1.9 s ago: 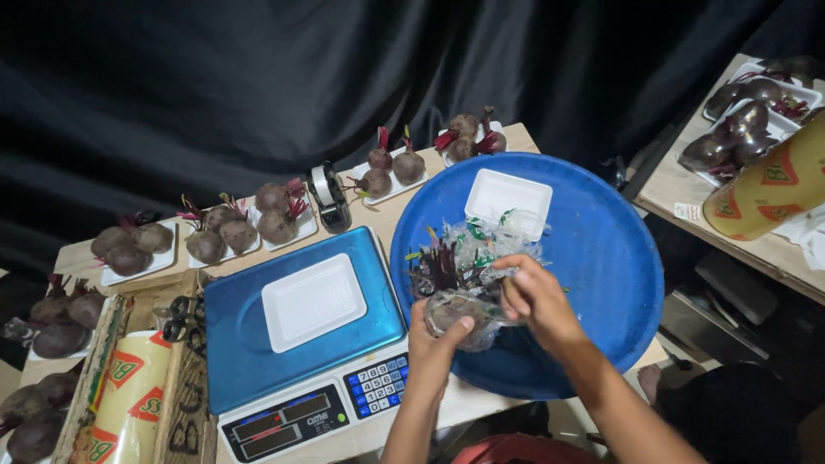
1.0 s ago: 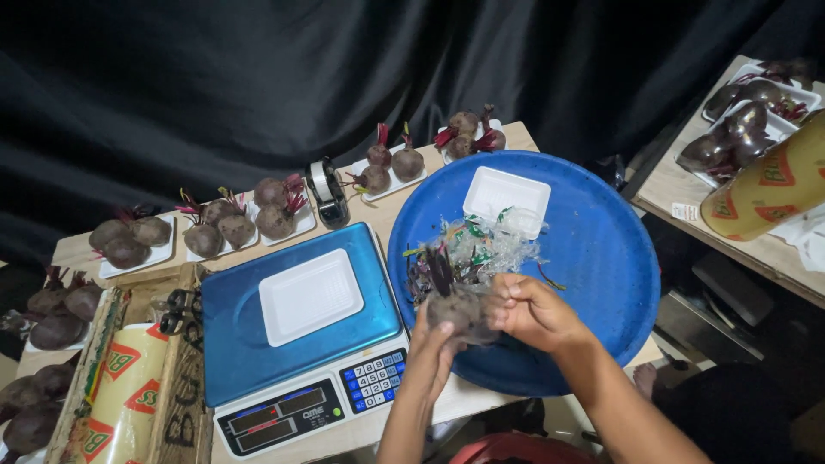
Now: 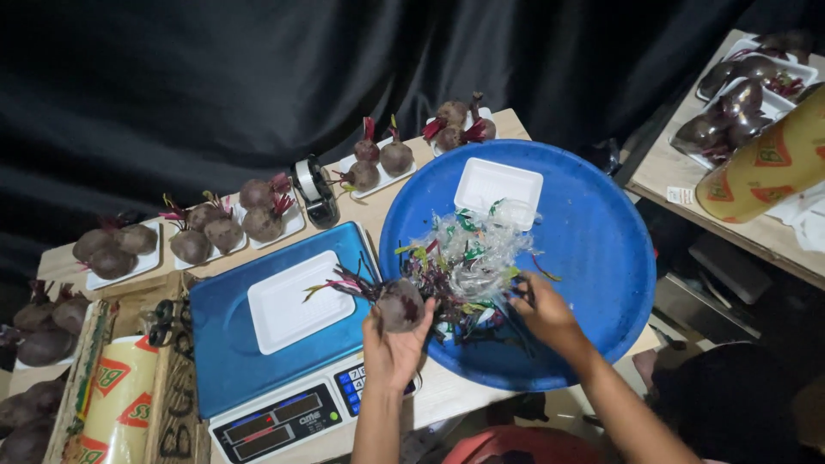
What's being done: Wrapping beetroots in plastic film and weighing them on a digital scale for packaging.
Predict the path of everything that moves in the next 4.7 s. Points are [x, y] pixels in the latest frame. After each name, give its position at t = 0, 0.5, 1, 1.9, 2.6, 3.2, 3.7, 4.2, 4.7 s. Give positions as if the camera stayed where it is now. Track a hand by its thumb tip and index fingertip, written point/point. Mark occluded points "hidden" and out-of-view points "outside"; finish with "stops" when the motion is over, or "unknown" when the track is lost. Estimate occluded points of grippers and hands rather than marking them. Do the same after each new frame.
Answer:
beetroot with red stalks: [400, 305] [430, 326] [447, 330] [449, 342] [453, 342] [451, 347] [462, 348] [447, 352] [456, 328]
blue utility knife: [514, 324] [519, 314] [558, 306] [497, 327] [504, 326] [503, 340] [508, 337] [515, 341] [516, 333]
left hand: [375, 309]/[401, 291] [407, 329]/[435, 304] [420, 312]/[461, 319] [428, 322]/[449, 312] [439, 328]/[463, 332] [428, 328]/[456, 321] [451, 347]/[463, 322] [412, 330]/[475, 341] [421, 307]/[476, 315]
right hand: [514, 299]/[524, 283] [521, 329]/[513, 305] [556, 319]/[538, 263] [490, 335]/[463, 290] [494, 336]/[466, 286] [496, 348]/[478, 280] [493, 347]/[480, 278] [510, 355]/[483, 289] [508, 342]/[482, 297]

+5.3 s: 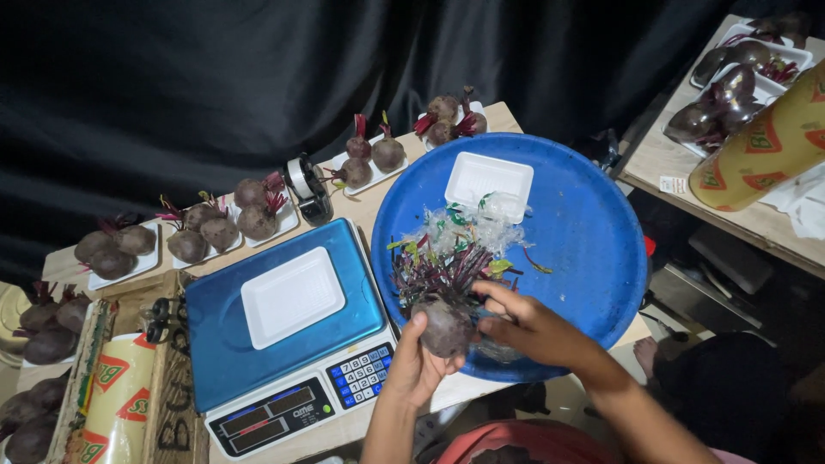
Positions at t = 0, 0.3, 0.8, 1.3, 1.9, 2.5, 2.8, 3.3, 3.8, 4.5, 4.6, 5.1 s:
left hand: [427, 314]/[455, 310] [435, 320]/[457, 316] [405, 302]/[454, 308] [414, 307]/[452, 309] [420, 311]/[464, 320] [415, 302]/[456, 308] [413, 303]/[443, 297] [414, 303]/[434, 298] [402, 307]/[451, 314] [406, 303]/[465, 326] [401, 301]/[453, 321] [439, 317]/[435, 295]
right hand: [482, 321]/[468, 286] [479, 319]/[471, 283] [486, 324]/[465, 284] [484, 327]/[470, 289] [481, 325]/[476, 324] [492, 331]/[468, 287] [486, 325]/[467, 288] [474, 317]/[463, 289] [481, 328]/[459, 291] [481, 333]/[455, 299] [489, 333]/[458, 299] [481, 324]/[469, 273]

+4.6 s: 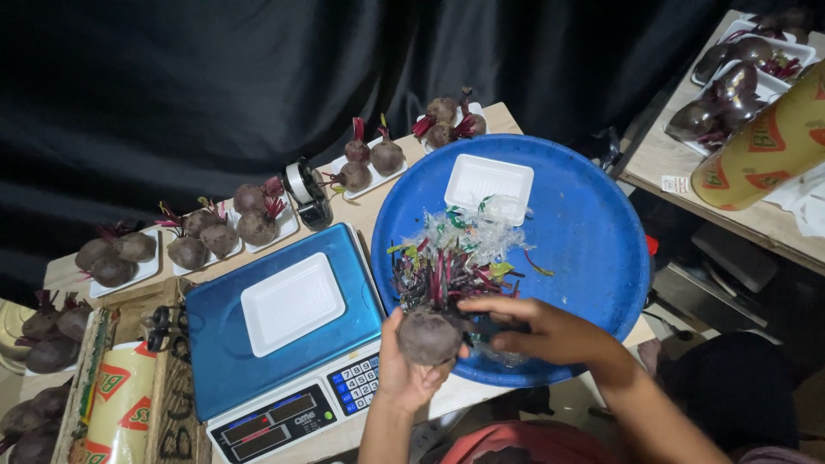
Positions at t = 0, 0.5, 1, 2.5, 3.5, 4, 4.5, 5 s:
beetroot with red stalks: [429, 336] [441, 325] [443, 324] [438, 327] [442, 335] [424, 344] [444, 351] [449, 353]
blue utility knife: [498, 326] [493, 319] [493, 318] [488, 324] [530, 331] [538, 341] [501, 337] [502, 333]
left hand: [400, 307]/[453, 327] [439, 323]/[434, 300] [448, 326]/[436, 300] [445, 327]/[424, 295] [413, 316]/[456, 315] [410, 321]/[450, 343] [423, 319]/[459, 334] [430, 323]/[451, 334]
right hand: [489, 340]/[457, 305] [481, 330]/[468, 278] [477, 327]/[468, 276] [473, 331]/[453, 296] [504, 306]/[495, 269] [527, 321]/[482, 303] [491, 351]/[466, 313] [480, 335]/[471, 331]

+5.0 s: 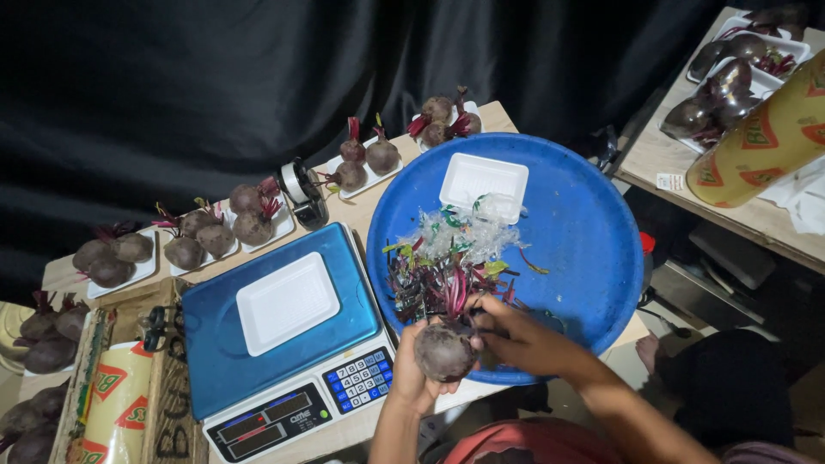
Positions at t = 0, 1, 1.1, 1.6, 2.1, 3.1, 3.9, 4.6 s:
beetroot with red stalks: [445, 352] [440, 346] [442, 347] [450, 345] [461, 345] [468, 326] [438, 310] [431, 317]
blue utility knife: [496, 331] [492, 330] [495, 333] [513, 340] [506, 325] [547, 319] [483, 309] [462, 324]
left hand: [426, 322]/[447, 332] [412, 310]/[462, 332] [414, 311]/[466, 330] [421, 313]/[473, 328] [433, 317]/[490, 336] [458, 315]/[457, 305] [439, 281]/[443, 285] [430, 299]/[431, 295]
right hand: [474, 333]/[465, 330] [480, 338]/[456, 294] [483, 335]/[463, 284] [504, 336]/[471, 300] [503, 337]/[473, 313] [515, 309]/[494, 288] [478, 321]/[447, 286] [447, 336]/[431, 287]

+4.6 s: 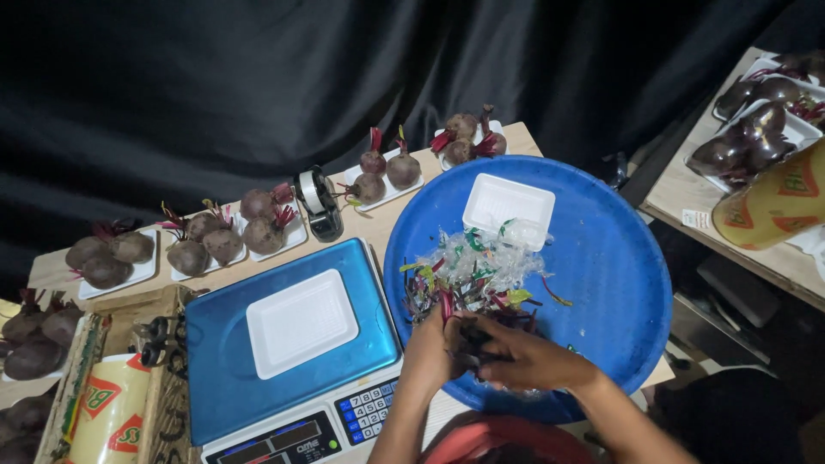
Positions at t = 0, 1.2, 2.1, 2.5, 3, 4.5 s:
beetroot with red stalks: [460, 345] [445, 352] [448, 345] [451, 349] [452, 352] [427, 388]
blue utility knife: [498, 357] [516, 370] [510, 374] [509, 376] [504, 365] [504, 395]
left hand: [461, 327]/[459, 321] [446, 319]/[447, 337] [435, 327]/[442, 319] [445, 327]/[450, 323] [450, 331]/[454, 335] [456, 350]/[456, 380]
right hand: [484, 371]/[462, 314] [478, 337]/[451, 303] [462, 330]/[443, 304] [451, 326]/[447, 320] [459, 317]/[462, 317] [448, 330]/[433, 313]

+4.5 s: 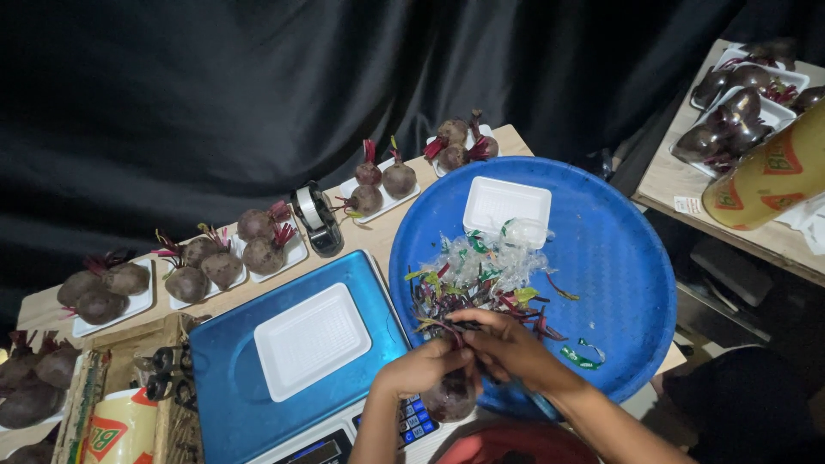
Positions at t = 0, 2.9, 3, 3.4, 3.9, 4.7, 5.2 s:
beetroot with red stalks: [449, 393] [339, 325] [340, 326] [337, 332] stops
blue utility knife: [527, 393] [505, 329] stops
left hand: [474, 352]/[476, 382] [360, 330]/[303, 309] [360, 328]/[304, 310] [364, 336]/[300, 316] [401, 398]/[356, 376] outside outside

